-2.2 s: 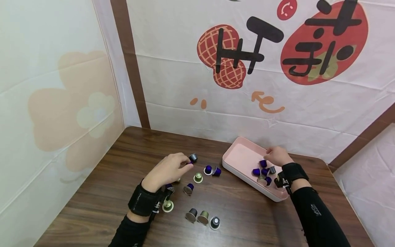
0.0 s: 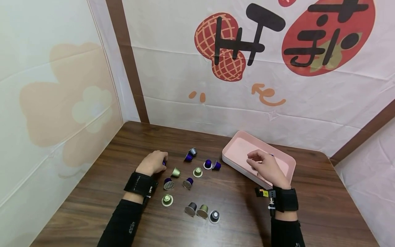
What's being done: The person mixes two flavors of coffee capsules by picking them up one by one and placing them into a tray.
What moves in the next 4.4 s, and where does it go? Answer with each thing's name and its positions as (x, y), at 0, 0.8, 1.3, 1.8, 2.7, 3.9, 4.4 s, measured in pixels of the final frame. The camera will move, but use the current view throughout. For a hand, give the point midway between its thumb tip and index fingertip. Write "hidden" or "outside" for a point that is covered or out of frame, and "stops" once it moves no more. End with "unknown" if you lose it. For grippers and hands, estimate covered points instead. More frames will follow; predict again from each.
purple coffee capsule: (164, 163) (175, 150) (200, 159) (211, 167) (226, 161) (252, 150) (241, 165)
left hand: (158, 164) (170, 152) (194, 161) (205, 168) (190, 165) (172, 161) (171, 161)
right hand: (239, 158) (234, 158) (220, 158) (206, 163) (215, 161) (242, 151) (239, 150)

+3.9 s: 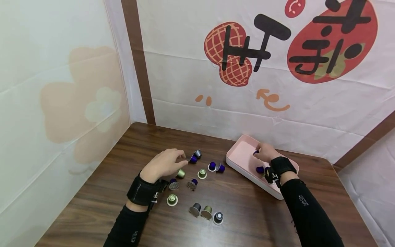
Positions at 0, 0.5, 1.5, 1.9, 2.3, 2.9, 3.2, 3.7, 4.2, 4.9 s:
purple coffee capsule: (257, 152) (247, 167) stops
gray coffee capsule: (218, 218) (218, 218) (219, 223) (220, 224) (223, 218) (242, 170) (250, 158) (255, 155) (250, 155) (250, 152)
right hand: (246, 154) (244, 152) (209, 224) (211, 226) (214, 220) (231, 172) (239, 160) (245, 155) (243, 155) (221, 160)

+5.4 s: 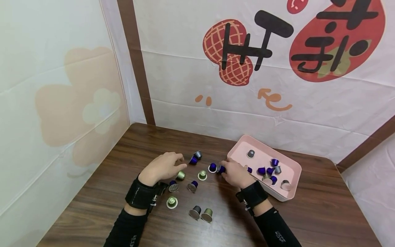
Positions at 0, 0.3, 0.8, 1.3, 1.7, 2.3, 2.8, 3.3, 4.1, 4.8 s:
purple coffee capsule: (222, 169) (221, 171) (222, 172) (230, 164) (245, 157) (247, 155) (242, 155) (240, 159) stops
right hand: (212, 169) (211, 170) (212, 173) (219, 165) (233, 159) (236, 157) (233, 155) (232, 154) (201, 168) (204, 173)

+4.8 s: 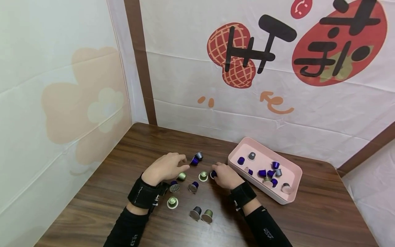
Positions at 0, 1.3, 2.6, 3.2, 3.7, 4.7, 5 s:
purple coffee capsule: (213, 174) (249, 156) (262, 162) (259, 154) stops
olive coffee capsule: (207, 216) (207, 216) (207, 216) (207, 216) (207, 216) (208, 217) (224, 201)
right hand: (205, 174) (238, 158) (255, 158) (236, 168) (202, 208) (200, 217) (215, 200)

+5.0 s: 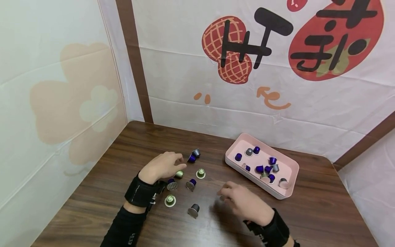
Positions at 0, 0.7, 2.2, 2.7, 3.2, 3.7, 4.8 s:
olive coffee capsule: (222, 198) hidden hidden (268, 161) stops
black coffee capsule: (194, 211) (194, 211) (194, 211) (194, 211) (194, 211) (192, 209) (225, 181)
right hand: (213, 197) (247, 168) (244, 161) (236, 166) (197, 190) (182, 211) (213, 181)

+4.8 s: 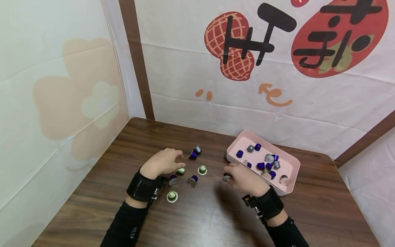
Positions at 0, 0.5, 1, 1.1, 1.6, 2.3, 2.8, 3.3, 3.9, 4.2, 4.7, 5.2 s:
black coffee capsule: (227, 178) (244, 165) (257, 156) (258, 153) (261, 152) (256, 153) stops
dark purple coffee capsule: (173, 180) (173, 180) (173, 180) (173, 180) (173, 180) (173, 180) (174, 182) (169, 180) (171, 165) (185, 158) (216, 160) (218, 161)
left hand: (176, 162) (176, 163) (176, 163) (176, 162) (175, 163) (174, 170) (168, 180) (163, 178) (166, 166) (181, 160) (209, 159) (210, 160)
right hand: (215, 177) (232, 165) (243, 156) (246, 153) (251, 152) (245, 158) (245, 159) (245, 160) (239, 162) (231, 162) (217, 161) (212, 161)

